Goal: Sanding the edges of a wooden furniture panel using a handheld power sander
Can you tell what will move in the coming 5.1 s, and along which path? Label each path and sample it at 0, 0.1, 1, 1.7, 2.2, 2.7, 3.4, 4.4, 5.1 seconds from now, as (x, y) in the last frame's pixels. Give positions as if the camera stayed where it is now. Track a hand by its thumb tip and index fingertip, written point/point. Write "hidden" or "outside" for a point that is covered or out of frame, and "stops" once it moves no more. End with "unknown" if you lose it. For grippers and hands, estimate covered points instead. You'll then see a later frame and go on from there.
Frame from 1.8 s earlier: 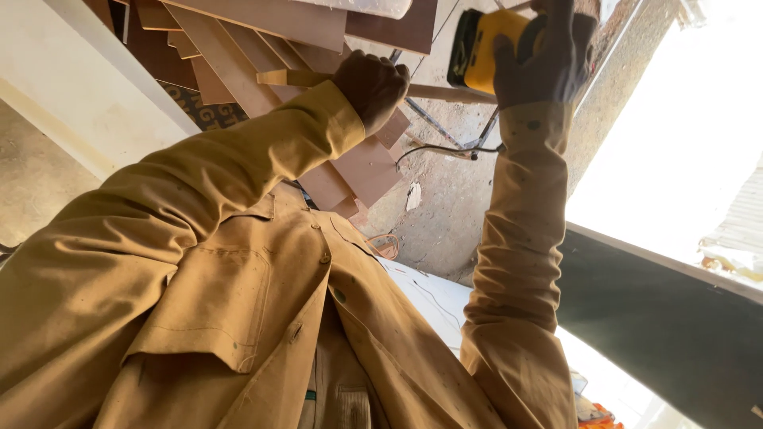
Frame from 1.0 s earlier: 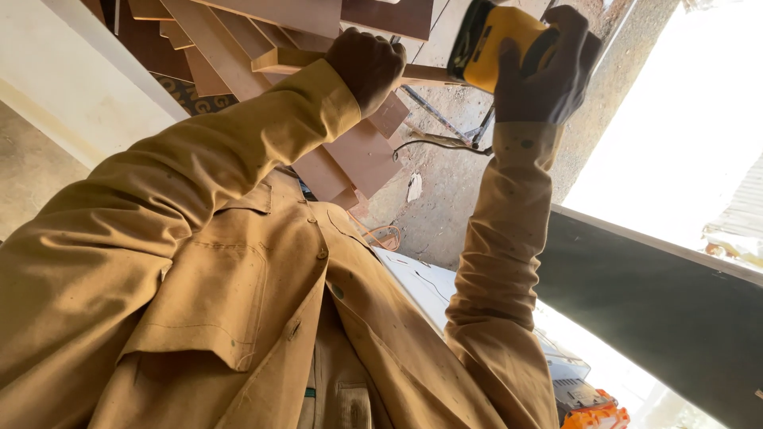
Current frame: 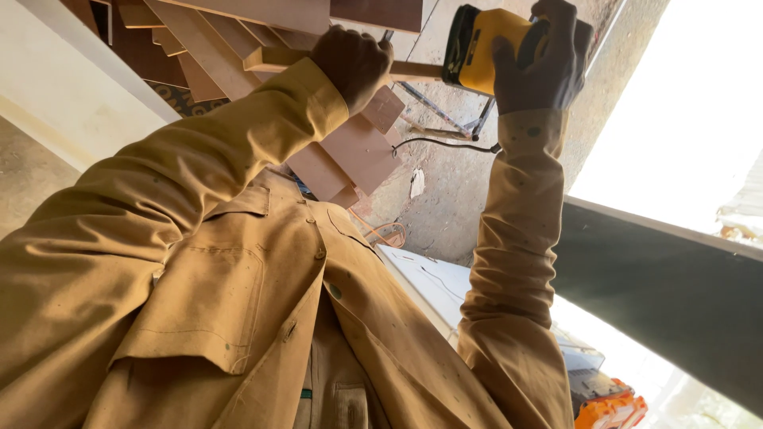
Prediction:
yellow and black power sander: (496, 51) (500, 47) (449, 37) (522, 54) (520, 62) (529, 74) (540, 91) (468, 196) (555, 88)
glossy reddish-brown wooden panel: (384, 67) (385, 65) (385, 62) (394, 73) (391, 78) (391, 76) (393, 73) (407, 53) (380, 64)
left hand: (386, 69)/(371, 59) (381, 68)/(368, 61) (374, 57)/(368, 58) (384, 63)/(371, 67) (389, 89)/(366, 60) (384, 89)/(358, 62) (389, 86)/(360, 55) (440, 51)/(456, 27) (405, 70)/(391, 56)
right hand: (499, 46)/(533, 18) (507, 45)/(538, 12) (453, 32)/(490, 1) (528, 43)/(560, 12) (530, 47)/(552, 36) unknown

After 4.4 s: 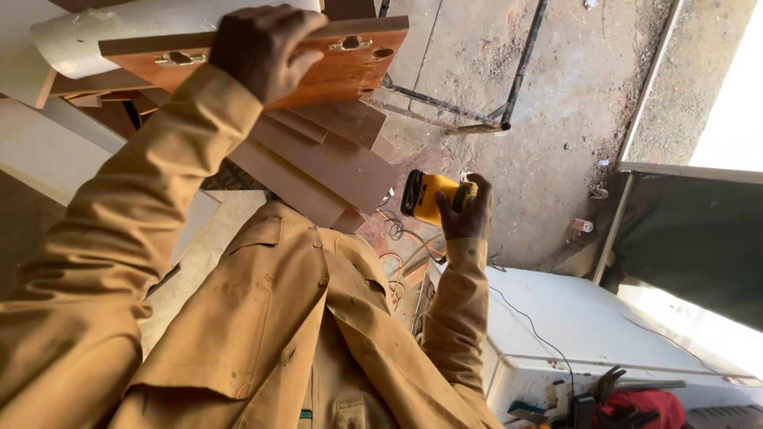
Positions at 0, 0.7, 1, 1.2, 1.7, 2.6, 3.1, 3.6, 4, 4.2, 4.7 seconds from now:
yellow and black power sander: (439, 198) (405, 56) (391, 59) (397, 72) (373, 71) (352, 93) (341, 95) (334, 85) (324, 85) (309, 91) (310, 85)
glossy reddish-brown wooden panel: (280, 67) (276, 84) (243, 78) (242, 81) (238, 82) (242, 90) (246, 89) (250, 88) stops
left hand: (323, 52)/(322, 22) (303, 83)/(285, 73) (282, 85)/(278, 89) (281, 92)/(279, 94) (274, 93)/(276, 105) (284, 96)/(283, 103) (284, 98)/(287, 106) (287, 94)/(289, 104) stops
right hand: (439, 196)/(467, 177) (406, 60)/(440, 18) (384, 67)/(420, 24) (397, 79)/(423, 35) (380, 75)/(394, 42) (363, 102)/(372, 67) (349, 104)/(359, 70) (340, 95)/(347, 61) (329, 95)/(335, 60) (315, 98)/(324, 66) (314, 93)/(322, 61)

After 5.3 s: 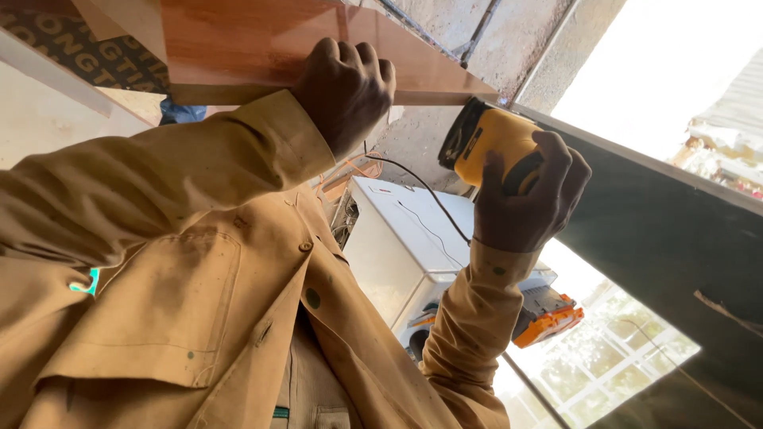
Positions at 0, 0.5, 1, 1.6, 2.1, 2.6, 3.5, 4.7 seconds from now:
yellow and black power sander: (496, 148) (512, 154) (509, 149) (516, 149) (506, 150) (501, 154) (477, 169) (466, 166)
glossy reddish-brown wooden panel: (303, 45) (307, 54) (307, 58) (306, 57) (305, 57) (304, 61) (313, 63) (317, 67)
left hand: (363, 74)/(361, 86) (355, 78)/(359, 94) (359, 83)/(360, 95) (359, 85)/(360, 96) (361, 83)/(361, 95) (355, 84)/(359, 93) (353, 92)/(360, 97) (353, 91)/(364, 97)
right hand: (498, 160)/(532, 140) (517, 161)/(554, 147) (511, 158)/(548, 141) (518, 160)/(552, 140) (508, 160)/(544, 143) (502, 162)/(537, 146) (465, 186)/(502, 175) (458, 184)/(492, 172)

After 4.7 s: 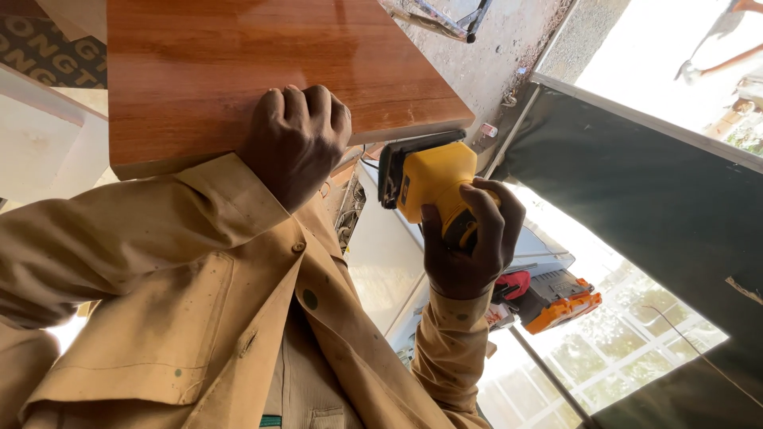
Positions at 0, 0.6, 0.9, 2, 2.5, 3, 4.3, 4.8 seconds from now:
yellow and black power sander: (434, 181) (440, 177) (441, 179) (490, 159) (500, 150) (492, 136) (477, 94) (492, 81)
glossy reddish-brown wooden panel: (262, 72) (261, 73) (261, 71) (257, 73) (261, 73) (257, 54) (315, 2) outside
left hand: (307, 96)/(320, 102) (309, 101)/(321, 104) (308, 99)/(320, 103) (310, 106)/(316, 106) (311, 108)/(315, 124) (322, 93)/(319, 104) outside outside
right hand: (425, 201)/(463, 188) (433, 192)/(472, 181) (434, 197)/(472, 184) (480, 172)/(527, 167) (501, 164)/(542, 160) (498, 141)/(541, 136) (477, 94)/(538, 96) (493, 86)/(545, 89)

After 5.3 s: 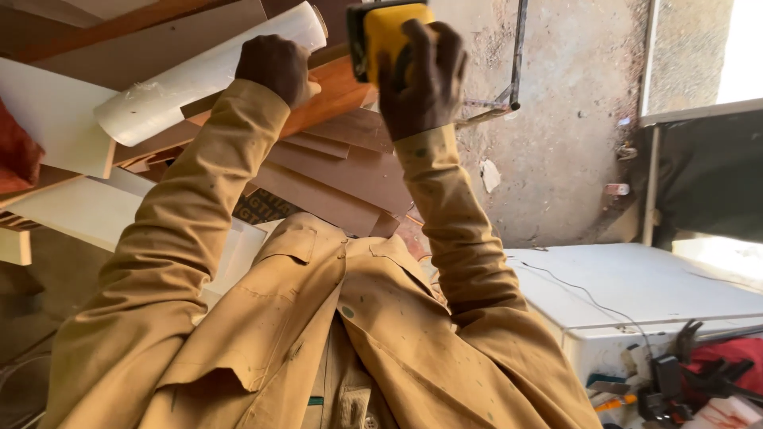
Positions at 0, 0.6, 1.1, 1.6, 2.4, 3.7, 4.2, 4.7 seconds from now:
yellow and black power sander: (395, 42) (487, 110) (464, 164) (469, 175) (371, 80) (213, 116) (192, 124) (162, 125)
glossy reddish-brown wooden panel: (312, 93) (329, 96) (340, 100) (323, 105) (294, 113) (338, 87) (335, 87) (330, 82)
left hand: (314, 83)/(300, 73) (336, 90)/(338, 47) (391, 56)/(383, 48) (289, 95)/(278, 76) (252, 134)/(246, 115) (252, 121)/(247, 123) (256, 120)/(262, 108) (256, 117)/(258, 118)
right hand: (394, 51)/(412, 28) (490, 106)/(520, 94) (470, 164)/(490, 151) (474, 175)/(493, 161) (379, 83)/(393, 63) (218, 128)/(212, 112) (197, 134)/(195, 118) (173, 137)/(166, 123)

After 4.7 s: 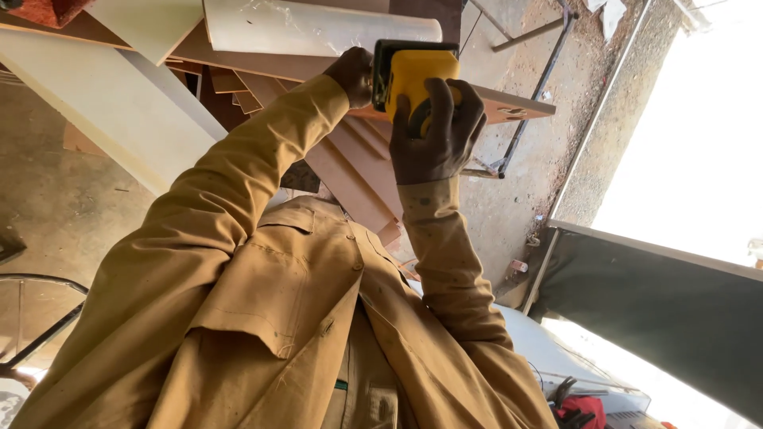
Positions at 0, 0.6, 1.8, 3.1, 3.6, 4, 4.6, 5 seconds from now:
yellow and black power sander: (418, 81) (444, 87) (546, 148) (453, 265) (456, 253) (463, 242) (459, 243) (459, 257)
glossy reddish-brown wooden panel: (463, 101) (421, 99) (432, 98) (495, 117) (482, 108) (471, 113) (456, 117) (483, 144)
left hand: (372, 91)/(378, 94) (379, 93)/(396, 83) (381, 99)/(371, 96) (549, 98)/(558, 91) (496, 85)/(505, 80) (442, 90)/(442, 86) (464, 113)/(482, 95) (478, 176)/(479, 183)
right hand: (411, 93)/(433, 84) (441, 90)/(470, 80) (561, 142)/(589, 141) (462, 267)/(470, 272) (465, 255)/(474, 258) (471, 243)/(481, 244) (467, 247)/(477, 248) (466, 256)/(478, 260)

